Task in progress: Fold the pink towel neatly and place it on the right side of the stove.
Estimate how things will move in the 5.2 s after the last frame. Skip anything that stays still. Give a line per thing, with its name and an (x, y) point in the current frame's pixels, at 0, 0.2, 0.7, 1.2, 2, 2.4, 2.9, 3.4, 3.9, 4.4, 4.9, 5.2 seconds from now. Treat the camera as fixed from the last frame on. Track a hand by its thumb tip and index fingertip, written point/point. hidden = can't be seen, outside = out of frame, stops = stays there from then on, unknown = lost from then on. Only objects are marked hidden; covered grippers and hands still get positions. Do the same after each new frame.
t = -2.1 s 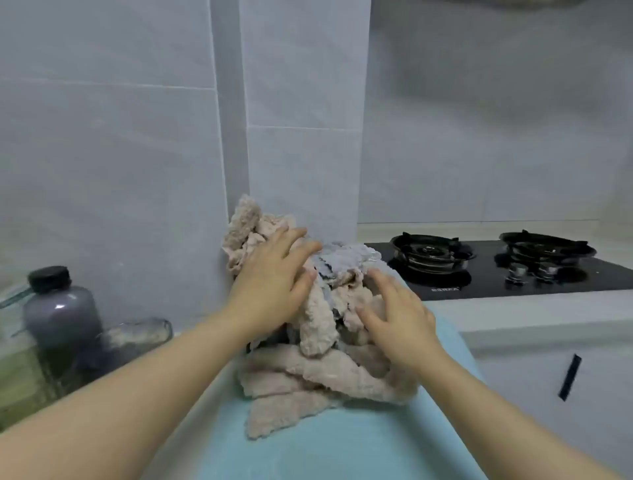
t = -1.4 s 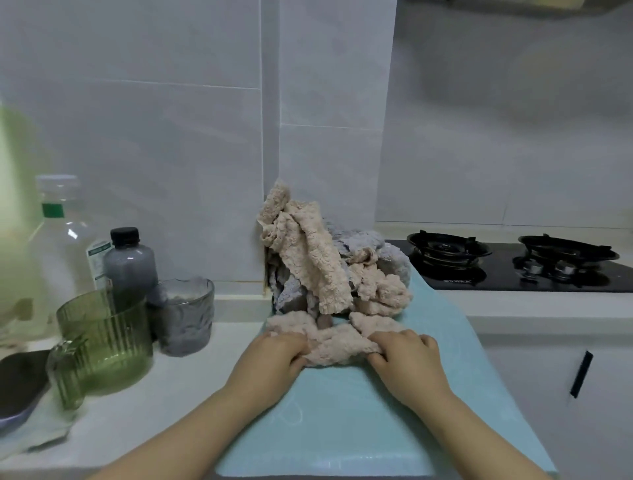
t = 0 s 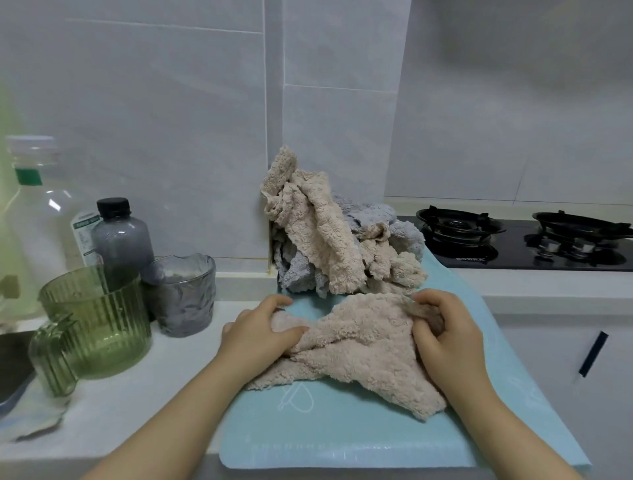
pink textured towel: (351, 346) (355, 343) (348, 304) (337, 296) (335, 297) (351, 296) (333, 374) (332, 352) (349, 345) (357, 357) stops
left hand: (308, 328)/(299, 308) (300, 311)/(308, 302) (289, 235)/(276, 214) (322, 340)/(312, 340) (312, 352)/(305, 321) (287, 333)/(307, 300) (309, 299)/(307, 290) (301, 283)/(290, 271) (286, 244)/(275, 218) (314, 373)/(331, 361) outside/(311, 400) (285, 434)/(312, 401)
right hand: (419, 319)/(406, 300) (428, 306)/(417, 290) (421, 255)/(416, 237) (362, 358)/(351, 323) (370, 333)/(377, 325) (433, 309)/(448, 314) (403, 320)/(415, 299) (415, 269)/(407, 276) (404, 254)/(414, 229) (405, 380)/(413, 386) outside/(398, 410) (440, 454)/(396, 408)

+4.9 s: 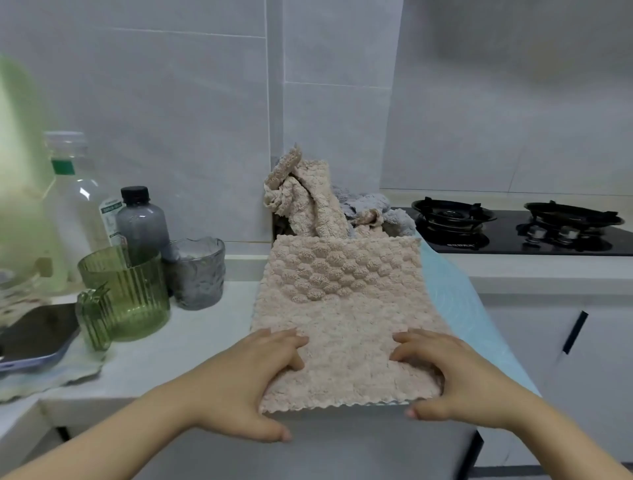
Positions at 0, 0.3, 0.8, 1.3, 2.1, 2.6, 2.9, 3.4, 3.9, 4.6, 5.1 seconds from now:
pink textured towel: (346, 322) (348, 317) (353, 318) (363, 358) (345, 340) (347, 340) (346, 341) (352, 336) (349, 331) (364, 331) (357, 321)
left hand: (296, 437)/(311, 357) (289, 376)/(311, 356) (274, 319)/(292, 322) (269, 306)/(274, 319) (278, 299)/(274, 298) (272, 295)/(273, 293) (271, 296)/(274, 294) (272, 294)/(271, 290) (267, 284)/(269, 282) (349, 334)/(353, 304) (344, 318)/(350, 292)
right hand: (413, 423)/(384, 361) (416, 390)/(382, 360) (448, 346)/(438, 351) (447, 330)/(447, 329) (408, 307)/(410, 309) (419, 307)/(417, 308) (417, 312)/(417, 311) (422, 288)/(423, 297) (418, 273)/(420, 276) (427, 316)/(432, 283) (410, 275)/(413, 245)

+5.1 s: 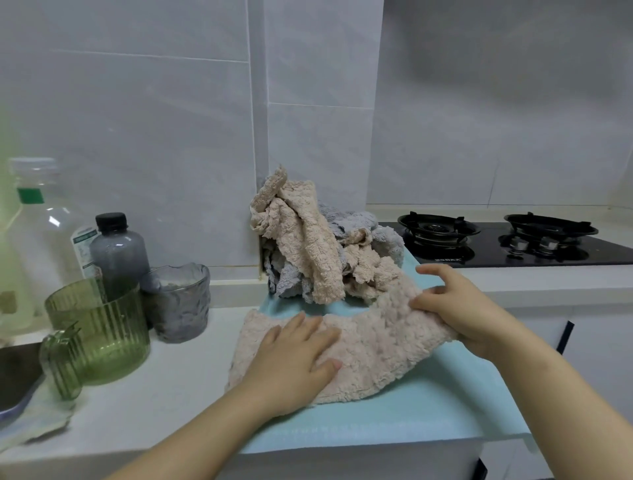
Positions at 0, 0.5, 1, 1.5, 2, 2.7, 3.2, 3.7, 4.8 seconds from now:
pink textured towel: (351, 348) (302, 355) (301, 356) (289, 357) (290, 355) (286, 361) (288, 359) (285, 350) (412, 316)
left hand: (338, 346)/(343, 317) (278, 279)/(281, 277) (300, 322)/(272, 320) (284, 319)/(271, 330) (273, 349)/(276, 309) (283, 344)/(284, 306) (257, 362)/(259, 319) (258, 357)/(260, 328) (385, 293)/(380, 285)
right hand: (404, 298)/(404, 266) (315, 279)/(314, 259) (339, 290)/(330, 288) (312, 309)/(303, 312) (314, 300)/(310, 283) (286, 343)/(288, 314) (308, 328)/(321, 307) (304, 330)/(321, 315) (426, 302)/(416, 304)

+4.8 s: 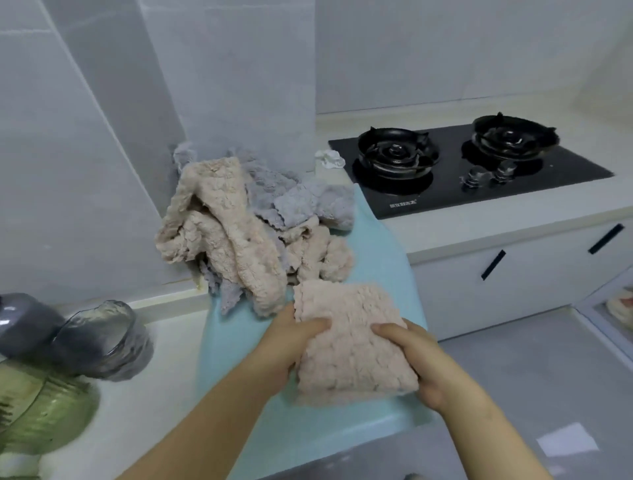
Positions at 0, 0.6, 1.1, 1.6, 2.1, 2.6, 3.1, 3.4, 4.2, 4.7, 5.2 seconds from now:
pink textured towel: (351, 341) (606, 237) (619, 162) (610, 137) (614, 121) (608, 114) (593, 110) (583, 105) (593, 103) (593, 103) hidden
left hand: (326, 319)/(323, 301) (592, 216)/(572, 215) (611, 149)/(604, 148) (608, 121)/(579, 129) (603, 116)/(591, 119) (574, 119)/(559, 120) (568, 117)/(565, 115) (561, 113)/(559, 112) (587, 104)/(589, 102) (614, 118)/(613, 116) (617, 214)/(611, 207)
right hand: (365, 328)/(357, 323) outside/(624, 228) outside (627, 130)/(621, 132) (622, 118)/(618, 118) (602, 120)/(586, 115) (585, 117)/(575, 110) (576, 112)/(567, 105) (593, 107)/(587, 108) (622, 115)/(621, 118) (606, 205)/(617, 209)

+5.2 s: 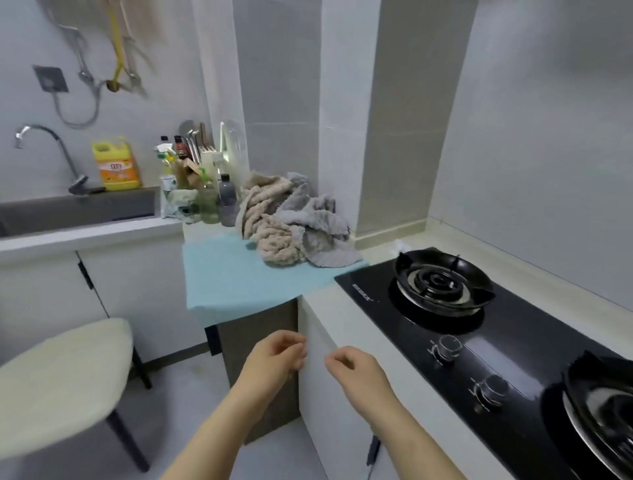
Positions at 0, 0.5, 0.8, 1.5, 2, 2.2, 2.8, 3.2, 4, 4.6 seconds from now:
pink textured towel: (259, 198) (259, 198) (259, 198) (265, 190) (246, 198) (223, 212) (227, 240) (223, 259) (227, 267) (225, 266)
left hand: (296, 342)/(306, 340) (235, 261)/(241, 259) (238, 233)/(244, 232) (254, 211)/(249, 203) (218, 195)/(224, 191) (195, 202)/(202, 200) (224, 254)/(229, 254) (210, 266)/(210, 261) (213, 260)/(202, 255) (214, 254)/(208, 250)
right hand: (322, 354)/(317, 361) (257, 269)/(253, 272) (263, 237)/(258, 240) (274, 225)/(279, 214) (275, 227)/(281, 216) (266, 221)/(270, 211) (244, 263)/(225, 248) (241, 258)/(238, 260) (234, 251)/(230, 244) (236, 254)/(233, 243)

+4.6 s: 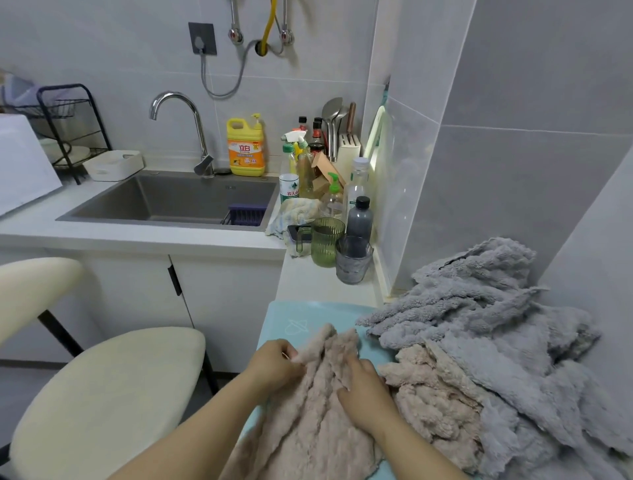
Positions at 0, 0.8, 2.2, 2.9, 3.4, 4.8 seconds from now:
pink textured towel: (312, 416) (306, 373) (314, 420) (314, 407) (312, 401) (306, 414)
left hand: (302, 367)/(293, 361) (254, 307)/(264, 299) outside/(310, 435) (283, 439)/(307, 422) (276, 438)/(295, 417) (219, 395)/(227, 400)
right hand: (340, 382)/(342, 346) (372, 319)/(367, 320) outside (338, 472)/(343, 468) (360, 453)/(339, 418) (365, 452)/(349, 421)

